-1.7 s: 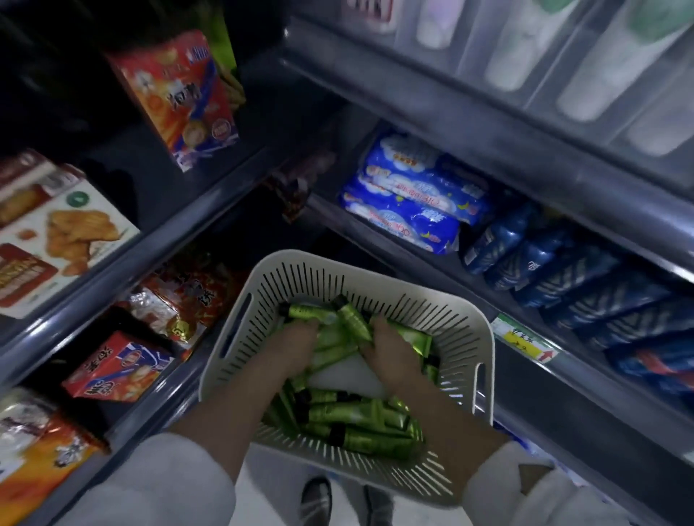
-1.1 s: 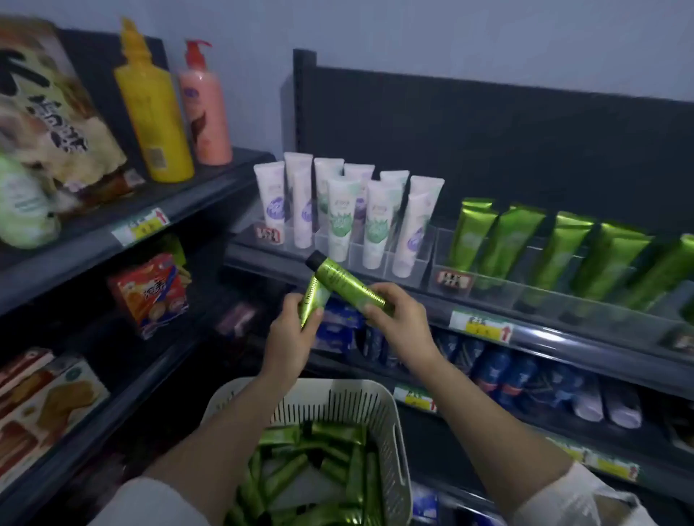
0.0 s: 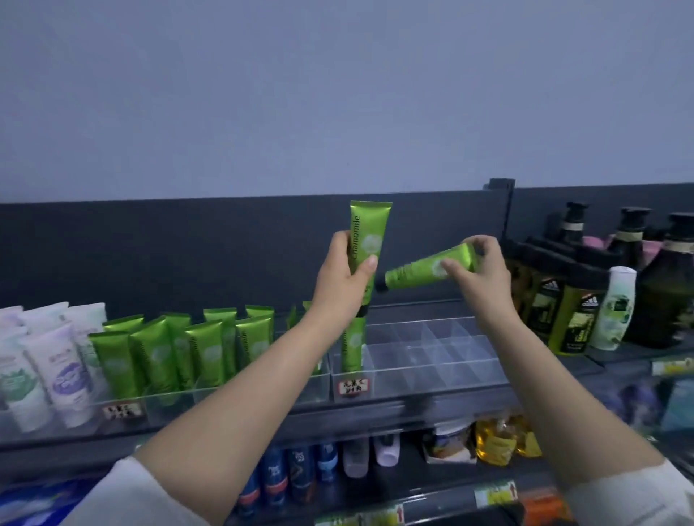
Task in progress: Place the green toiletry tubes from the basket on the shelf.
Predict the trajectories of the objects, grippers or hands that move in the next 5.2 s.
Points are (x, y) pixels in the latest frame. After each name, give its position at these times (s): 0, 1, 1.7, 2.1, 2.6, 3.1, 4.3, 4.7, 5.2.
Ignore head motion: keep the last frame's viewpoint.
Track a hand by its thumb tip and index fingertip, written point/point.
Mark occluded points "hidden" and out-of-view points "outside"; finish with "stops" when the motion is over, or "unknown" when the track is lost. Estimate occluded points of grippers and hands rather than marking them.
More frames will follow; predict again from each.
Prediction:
green tube with black cap: (367, 249) (400, 320) (385, 346) stops
green tube with black cap: (426, 269) hidden (401, 337) stops
left hand: (373, 255)/(365, 236) (401, 315)/(396, 281) (329, 264)/(328, 252) (83, 328)/(73, 312) outside outside outside outside outside
right hand: (444, 258)/(459, 245) (402, 291)/(402, 308) (349, 256)/(342, 253) (121, 309)/(131, 292) outside outside outside outside outside

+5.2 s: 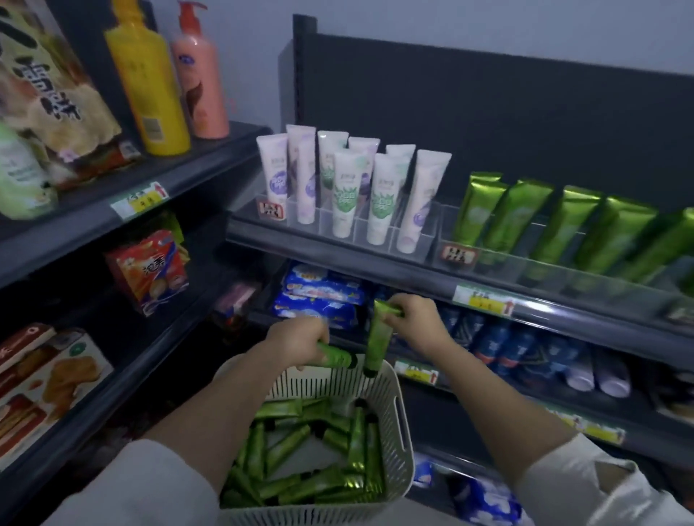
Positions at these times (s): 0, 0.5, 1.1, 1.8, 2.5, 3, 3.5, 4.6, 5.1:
green tube with black cap: (333, 356) (524, 288) outside outside outside stops
green tube with black cap: (378, 337) (618, 266) outside outside outside stops
green tube with black cap: hidden hidden hidden hidden hidden hidden hidden (338, 421) (333, 379)
left hand: (325, 354)/(325, 345) (518, 280)/(523, 268) outside outside outside (458, 191)/(445, 181) (297, 327)/(292, 319) (316, 488)/(315, 472) (301, 388)/(296, 374)
right hand: (382, 313)/(386, 317) (643, 219)/(644, 214) outside outside outside (478, 202)/(468, 184) (334, 338)/(330, 326) (338, 440)/(327, 429) (324, 370)/(324, 358)

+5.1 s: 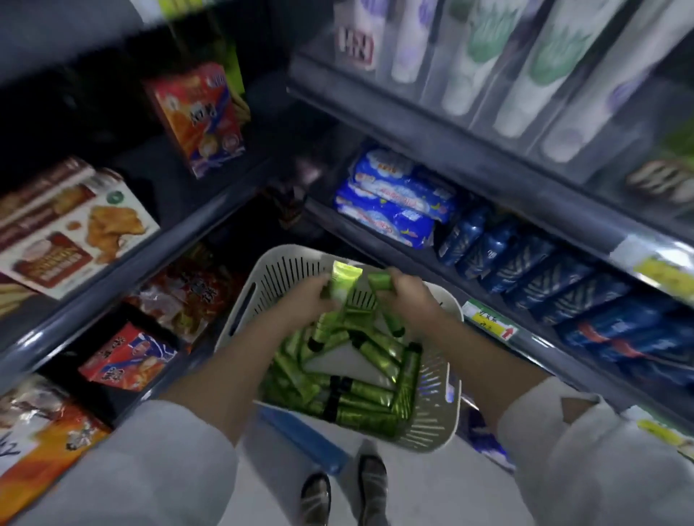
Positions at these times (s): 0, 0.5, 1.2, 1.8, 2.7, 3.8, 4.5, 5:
green tube with black cap: (336, 298) (510, 151) hidden hidden hidden hidden hidden hidden
green tube with black cap: (386, 302) outside hidden hidden hidden hidden hidden hidden
left hand: (347, 304)/(344, 285) (530, 152)/(559, 106) unknown
right hand: (378, 290)/(380, 275) (692, 94)/outside unknown

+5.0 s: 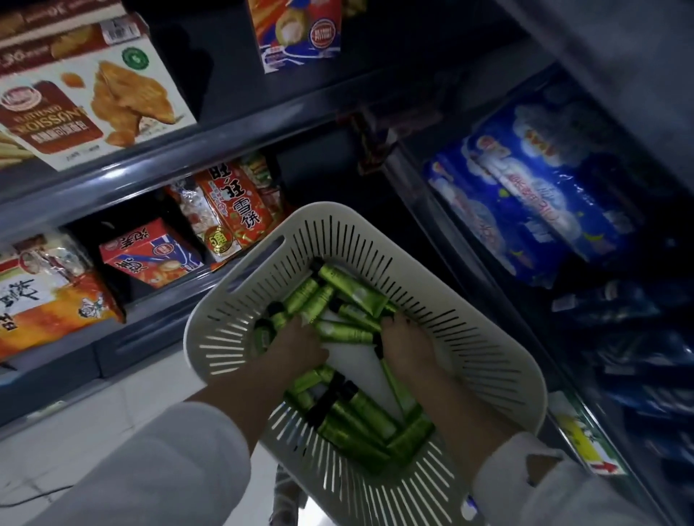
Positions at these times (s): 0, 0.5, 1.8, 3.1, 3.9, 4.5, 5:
green tube with black cap: (282, 323) (351, 304) hidden hidden hidden hidden hidden
green tube with black cap: (361, 318) (392, 333) hidden hidden hidden hidden hidden
left hand: (294, 362)/(310, 345) (348, 322)/(357, 304) unknown
right hand: (388, 337)/(383, 325) (412, 325)/(413, 328) unknown

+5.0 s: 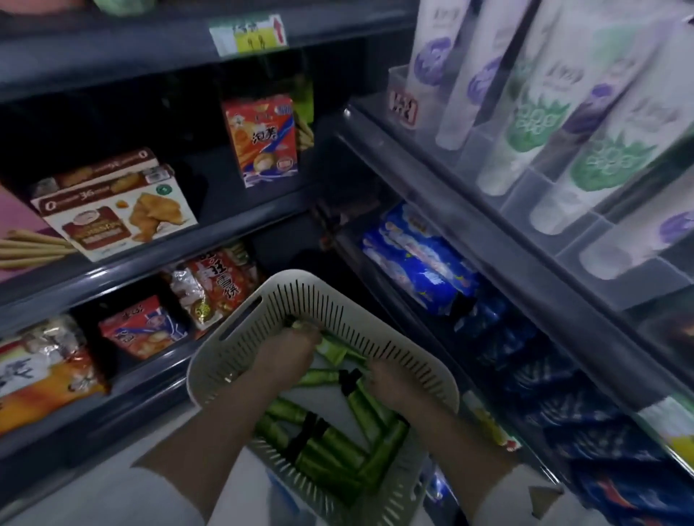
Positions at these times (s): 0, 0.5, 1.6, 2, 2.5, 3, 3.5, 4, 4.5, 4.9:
green tube with black cap: (325, 345) (324, 347) (328, 235) (591, 133) hidden outside outside outside stops
green tube with black cap: (376, 399) (365, 387) (353, 298) (636, 254) hidden outside outside stops
left hand: (308, 348)/(320, 336) (313, 348)/(325, 324) (331, 245)/(327, 239) outside/(692, 39) unknown
right hand: (362, 376)/(366, 390) (369, 386)/(372, 389) (376, 308)/(372, 302) outside unknown

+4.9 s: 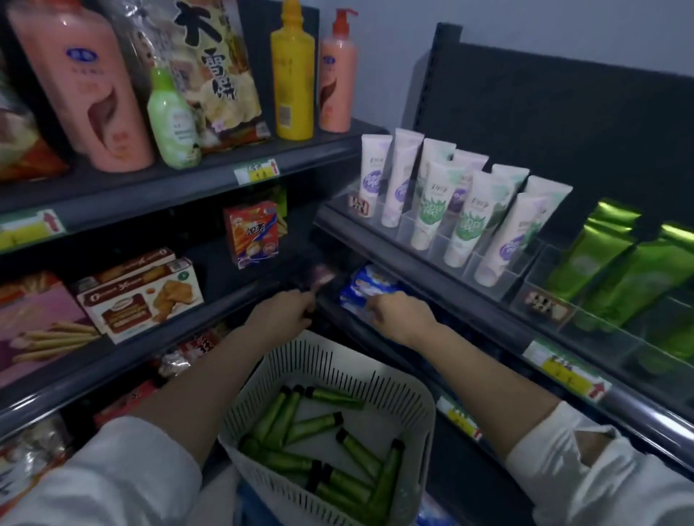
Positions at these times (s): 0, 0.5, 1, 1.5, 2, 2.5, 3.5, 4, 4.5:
green tube with black cap: (312, 427) (312, 427) (325, 424) (318, 382) (310, 317) (395, 196) outside outside outside
green tube with black cap: (360, 453) (360, 453) (350, 451) (343, 393) (356, 335) (437, 237) outside outside outside
left hand: (309, 316)/(310, 308) (304, 408)/(309, 397) (301, 456)/(305, 435) (316, 393)/(317, 380) (304, 317)/(301, 308) (377, 197)/(362, 182) outside outside outside
right hand: (370, 315)/(370, 310) (350, 407)/(356, 417) (364, 457)/(365, 456) (350, 395)/(357, 390) (369, 323)/(370, 324) (453, 216)/(459, 214) outside outside outside

